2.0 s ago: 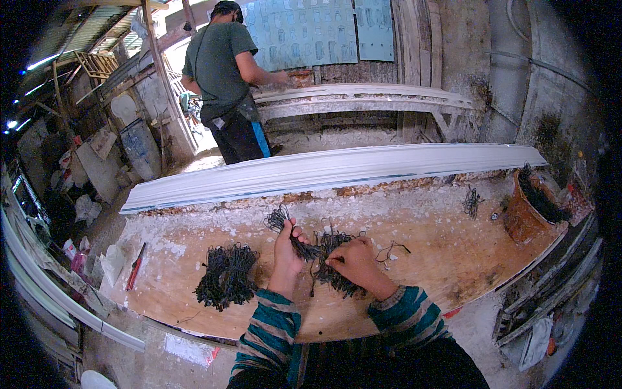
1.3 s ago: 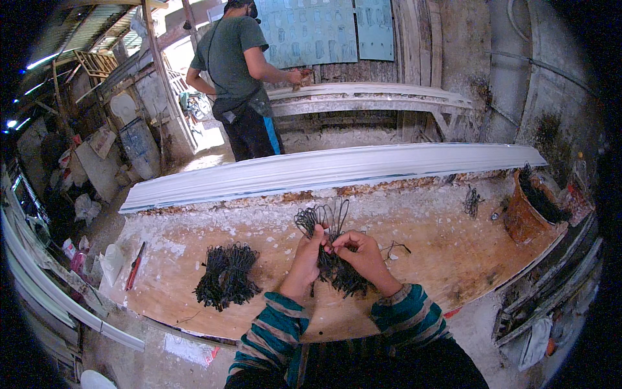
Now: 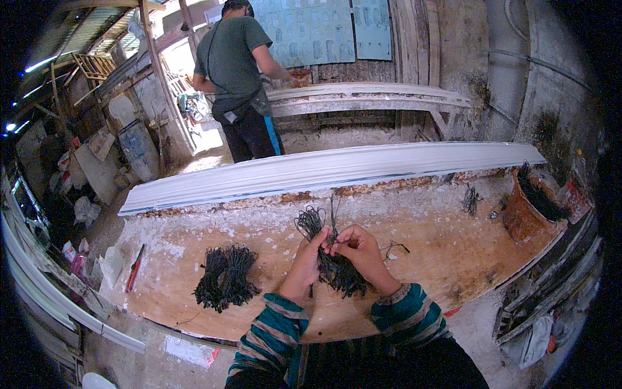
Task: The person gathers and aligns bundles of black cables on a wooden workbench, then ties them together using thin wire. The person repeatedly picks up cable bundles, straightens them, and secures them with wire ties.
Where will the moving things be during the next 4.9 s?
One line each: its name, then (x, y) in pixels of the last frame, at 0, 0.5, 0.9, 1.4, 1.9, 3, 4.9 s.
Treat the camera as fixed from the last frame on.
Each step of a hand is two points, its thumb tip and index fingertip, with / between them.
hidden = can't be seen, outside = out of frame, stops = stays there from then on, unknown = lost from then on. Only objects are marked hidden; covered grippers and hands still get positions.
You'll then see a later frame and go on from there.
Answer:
bundle of black looped cords: (318, 238) (312, 238) (312, 237) (314, 237) (313, 236) (309, 236) (293, 234)
single black looped cord: (334, 222) (328, 220) (323, 226) (324, 227) (323, 228) (324, 224) hidden
left hand: (322, 227)/(329, 236) (309, 224)/(317, 230) (313, 225)/(319, 231) (326, 231)/(324, 236) (316, 227)/(324, 233) (310, 224)/(323, 236) (288, 217)/(297, 222)

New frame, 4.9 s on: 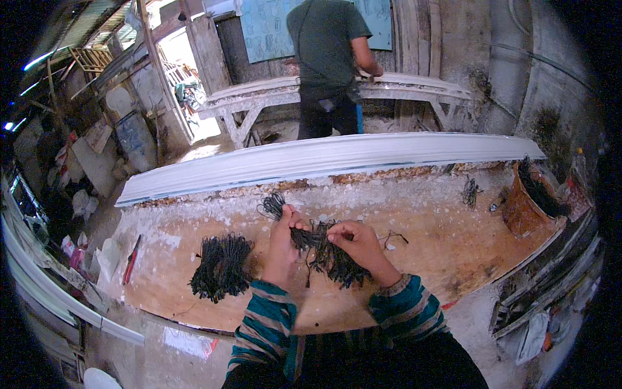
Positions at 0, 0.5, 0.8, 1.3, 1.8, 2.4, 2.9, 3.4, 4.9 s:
bundle of black looped cords: (290, 223) (290, 224) (305, 227) (309, 225) (288, 224) (293, 226) (304, 230) (302, 228) (290, 219)
left hand: (284, 206)/(294, 211) (262, 208)/(293, 214) (275, 211)/(310, 216) (308, 214)/(321, 216) (280, 208)/(292, 210) (289, 208)/(300, 212) (302, 211)/(314, 216) (300, 209)/(312, 216) (291, 208)/(296, 202)
right hand: (329, 240)/(329, 236) (338, 230)/(338, 227) (338, 234)/(335, 226) (322, 252)/(318, 245) (350, 230)/(346, 223) (343, 238)/(344, 235) (346, 235)/(343, 229) (341, 230)/(339, 221) (329, 242)/(327, 236)

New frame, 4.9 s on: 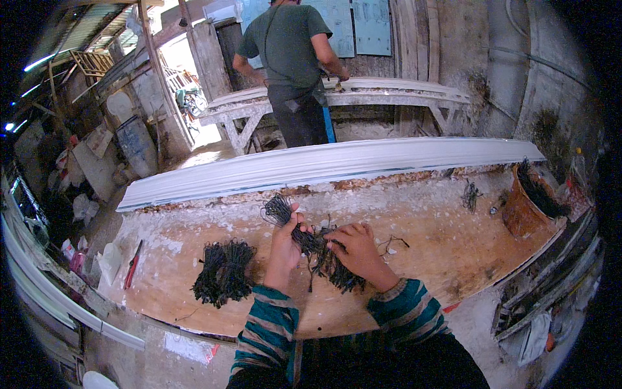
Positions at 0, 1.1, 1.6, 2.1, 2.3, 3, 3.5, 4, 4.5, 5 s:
bundle of black looped cords: (292, 225) (283, 226) (294, 232) (304, 235) (303, 235) (281, 227) (282, 227) (300, 232) (308, 233) (307, 236)
left hand: (293, 214)/(298, 207) (275, 211)/(283, 213) (290, 214)/(297, 216) (301, 217)/(309, 221) (300, 217)/(310, 219) (275, 212)/(283, 208) (274, 212)/(281, 209) (297, 213)/(308, 214) (307, 217)/(320, 219) (300, 218)/(314, 221)
right hand: (331, 246)/(329, 241) (329, 258)/(322, 249) (339, 235)/(336, 231) (329, 252)/(325, 249) (328, 253)/(322, 247) (335, 255)/(328, 248) (327, 267)/(325, 261) (333, 241)/(333, 237) (322, 256)/(320, 250) (322, 257)/(319, 251)

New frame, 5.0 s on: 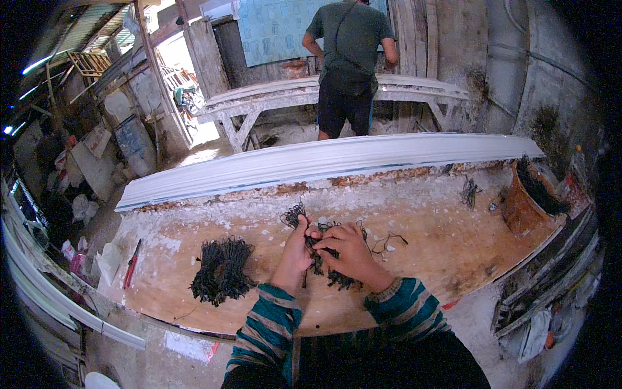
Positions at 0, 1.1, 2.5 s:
left hand: (298, 215)/(312, 218) (293, 214)/(300, 210) (304, 216)/(313, 212)
right hand: (321, 254)/(318, 248) (348, 244)/(349, 235) (367, 210)/(368, 198)

